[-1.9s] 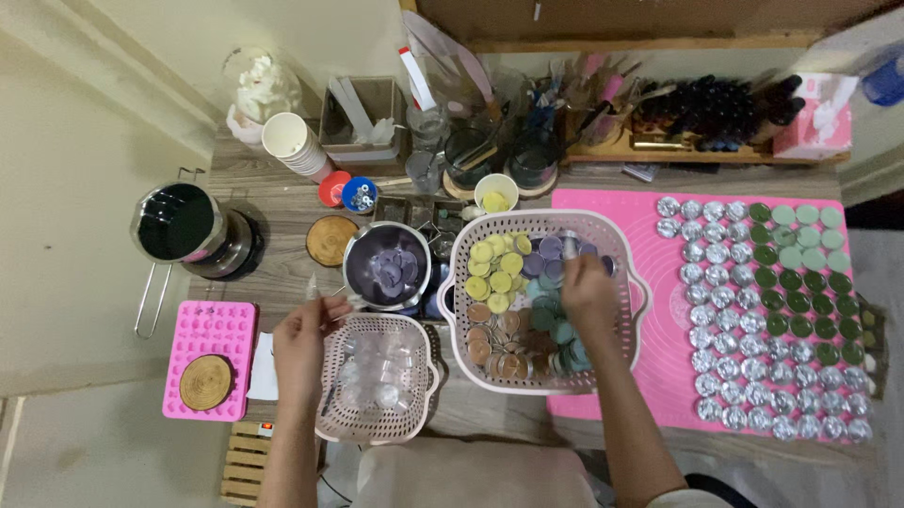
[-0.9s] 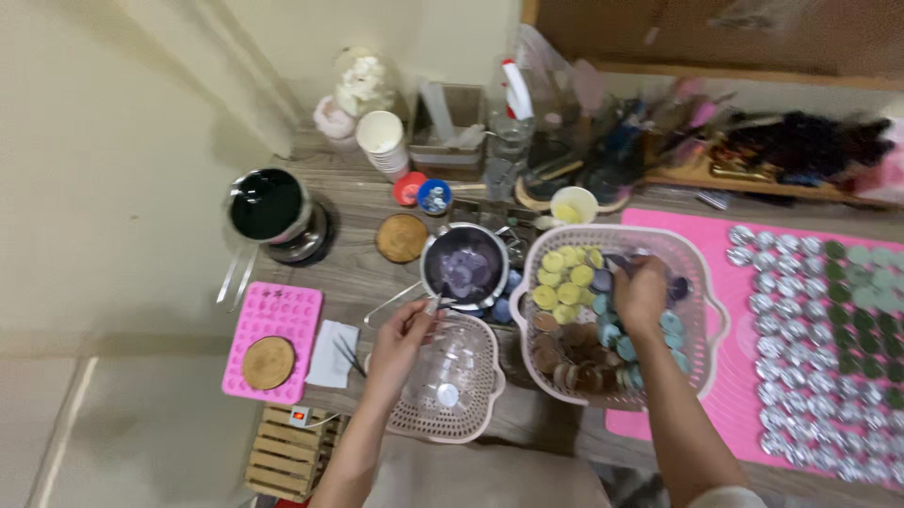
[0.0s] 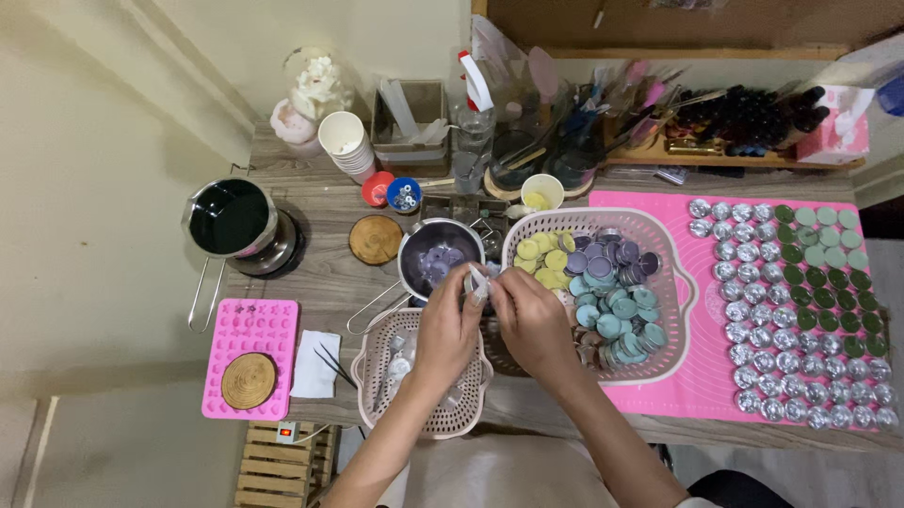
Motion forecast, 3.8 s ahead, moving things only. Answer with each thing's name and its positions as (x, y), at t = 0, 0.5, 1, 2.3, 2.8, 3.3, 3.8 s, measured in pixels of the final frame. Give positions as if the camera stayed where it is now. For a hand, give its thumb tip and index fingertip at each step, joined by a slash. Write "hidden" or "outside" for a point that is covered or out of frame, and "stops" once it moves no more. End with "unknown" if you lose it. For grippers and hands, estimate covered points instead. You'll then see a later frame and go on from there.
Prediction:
silver tealight cup: (483, 279) (460, 285) (468, 282) (483, 282) (655, 358) (759, 287) (700, 269)
purple wax disc: (489, 274) (461, 285) (466, 276) hidden hidden hidden hidden
left hand: (482, 288)/(479, 268) (444, 269)/(463, 295) (472, 280)/(457, 259) (493, 309)/(482, 252) (656, 380)/(675, 340) (675, 309)/(664, 278) (666, 294)/(661, 275)
right hand: (489, 285)/(495, 284) (474, 287)/(486, 294) (479, 283)/(481, 289) (512, 266)/(495, 291) (655, 361)/(630, 344) (755, 305)/(741, 308) (703, 281)/(687, 280)

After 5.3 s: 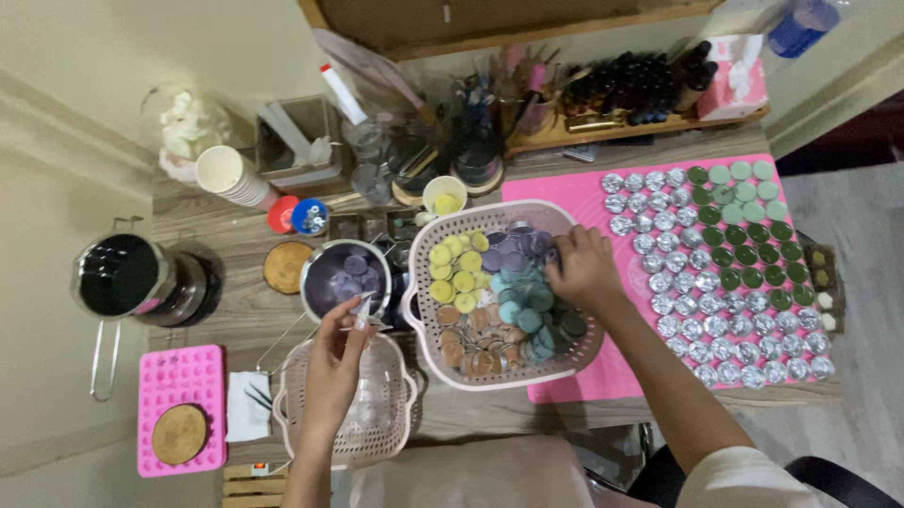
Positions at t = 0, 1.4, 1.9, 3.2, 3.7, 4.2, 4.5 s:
silver tealight cup: (552, 258) (341, 305) (308, 317) (294, 332) (286, 331) stops
purple wax disc: (552, 257) (344, 300) (309, 315) (296, 331) (288, 330) stops
left hand: (368, 328)/(360, 302) (327, 312)/(361, 294) (302, 312)/(337, 320) (272, 308)/(323, 334) (267, 308)/(318, 330) (259, 306)/(303, 294) (263, 304)/(309, 298)
right hand: (554, 266)/(557, 241) (350, 313)/(361, 298) (308, 324)/(314, 323) (285, 317)/(297, 320) (275, 315)/(287, 321) (276, 314)/(282, 315) (275, 305)/(285, 309)

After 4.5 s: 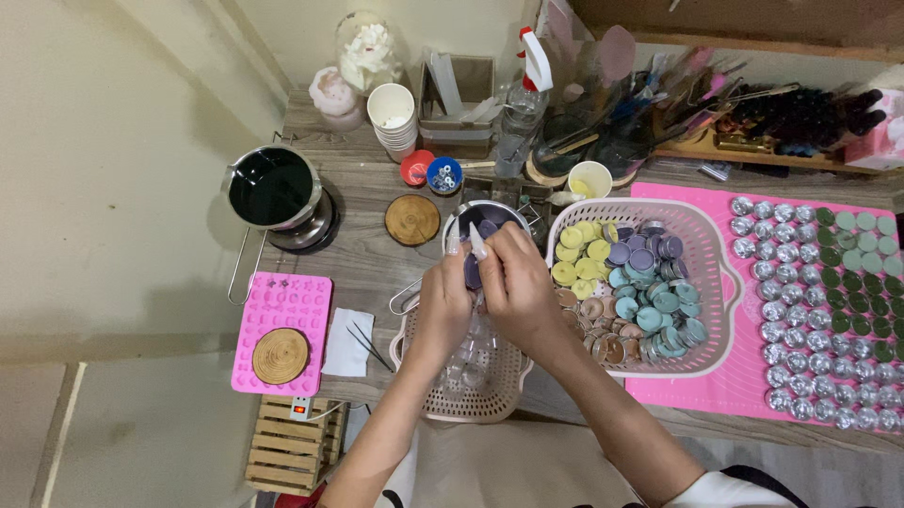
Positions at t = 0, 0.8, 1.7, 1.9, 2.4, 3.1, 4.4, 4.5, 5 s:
silver tealight cup: (470, 272) (473, 268) (452, 265) (422, 265) (445, 261) (763, 320) (756, 283) stops
purple wax disc: (472, 271) (478, 266) (505, 253) (525, 229) (474, 240) hidden hidden hidden hidden
left hand: (456, 246)/(483, 252) (452, 241)/(492, 264) (432, 247)/(467, 271) (397, 252)/(444, 268) (465, 281)/(430, 213) (642, 370)/(652, 262) (698, 351)/(719, 260) (698, 349)/(721, 259) (698, 352)/(704, 262)
right hand: (483, 250)/(486, 257) (494, 248)/(494, 262) (515, 244)/(516, 267) (546, 226)/(547, 241) (491, 241)/(488, 249) (755, 339)/(758, 319) (711, 309)/(710, 304) stops

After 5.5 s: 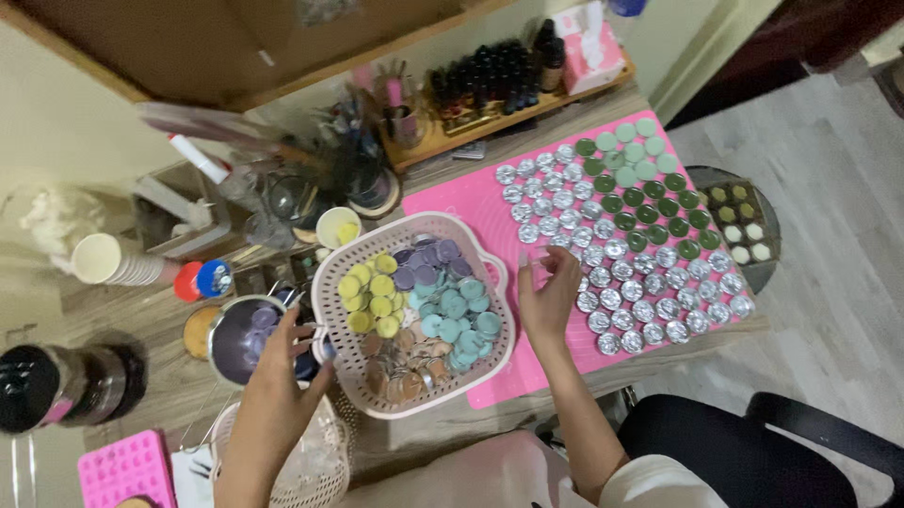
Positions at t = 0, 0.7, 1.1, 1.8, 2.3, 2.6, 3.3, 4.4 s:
silver tealight cup: hidden hidden (450, 252) (404, 255) (242, 347) (229, 342) (268, 319) (233, 327)
purple wax disc: hidden hidden (450, 252) (405, 258) (303, 304) (228, 339) (267, 317) (232, 324)
left hand: (333, 366)/(292, 308) (277, 417)/(227, 364) (261, 418)/(214, 369) (273, 414)/(244, 364) (238, 345)/(244, 310) (208, 363)/(229, 332) (248, 336)/(241, 316) (205, 328)/(244, 326)
right hand: (524, 266)/(543, 252) (442, 268)/(453, 245) (451, 254)/(458, 244) (425, 266)/(426, 258) (253, 382)/(229, 348) (251, 337)/(252, 354) (273, 305)/(267, 325) (238, 310)/(237, 344)

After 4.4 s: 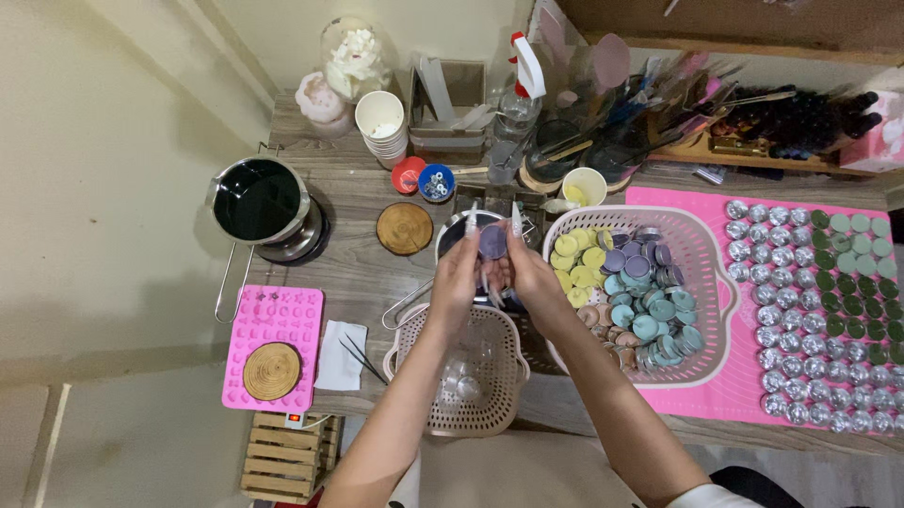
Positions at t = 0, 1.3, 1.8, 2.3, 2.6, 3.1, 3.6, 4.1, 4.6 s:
left hand: (471, 233)/(496, 248) (484, 235)/(511, 250) (493, 237)/(506, 244) (467, 241)/(504, 242) (474, 245)/(486, 229) (475, 226)/(498, 255) (478, 230)/(495, 253) (488, 249)/(493, 228) (469, 228)/(516, 257)
right hand: (512, 233)/(487, 261) (508, 250)/(517, 252) (509, 244)/(514, 253) (499, 247)/(509, 252) (496, 254)/(501, 256) (502, 243)/(508, 248) (508, 242)/(511, 249) (504, 252)/(506, 252) (516, 257)/(494, 223)

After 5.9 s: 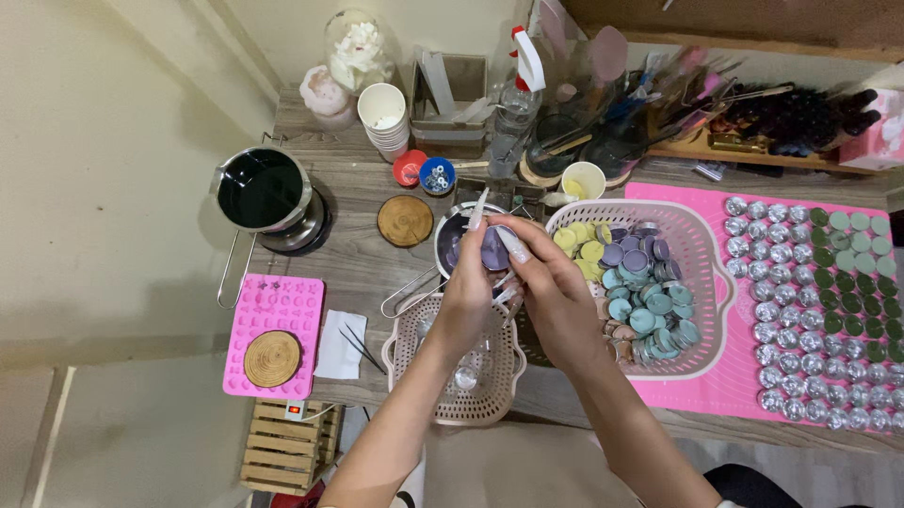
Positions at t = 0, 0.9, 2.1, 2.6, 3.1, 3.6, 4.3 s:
silver tealight cup: (494, 250) (497, 254) (493, 245) (485, 256) (424, 240) (432, 238) (479, 236)
purple wax disc: (494, 247) (497, 253) (495, 243) (486, 253) (594, 187) hidden hidden
left hand: (476, 233)/(512, 232) (478, 233)/(518, 236) (471, 233)/(501, 237) (472, 226)/(491, 246) (406, 228)/(445, 244) (404, 227)/(446, 209) (458, 219)/(495, 227)
right hand: (518, 251)/(495, 223) (516, 259)/(493, 227) (492, 258)/(514, 241) (494, 245)/(502, 253) (607, 186)/(603, 210) (502, 246)/(508, 250) (493, 254)/(493, 210)

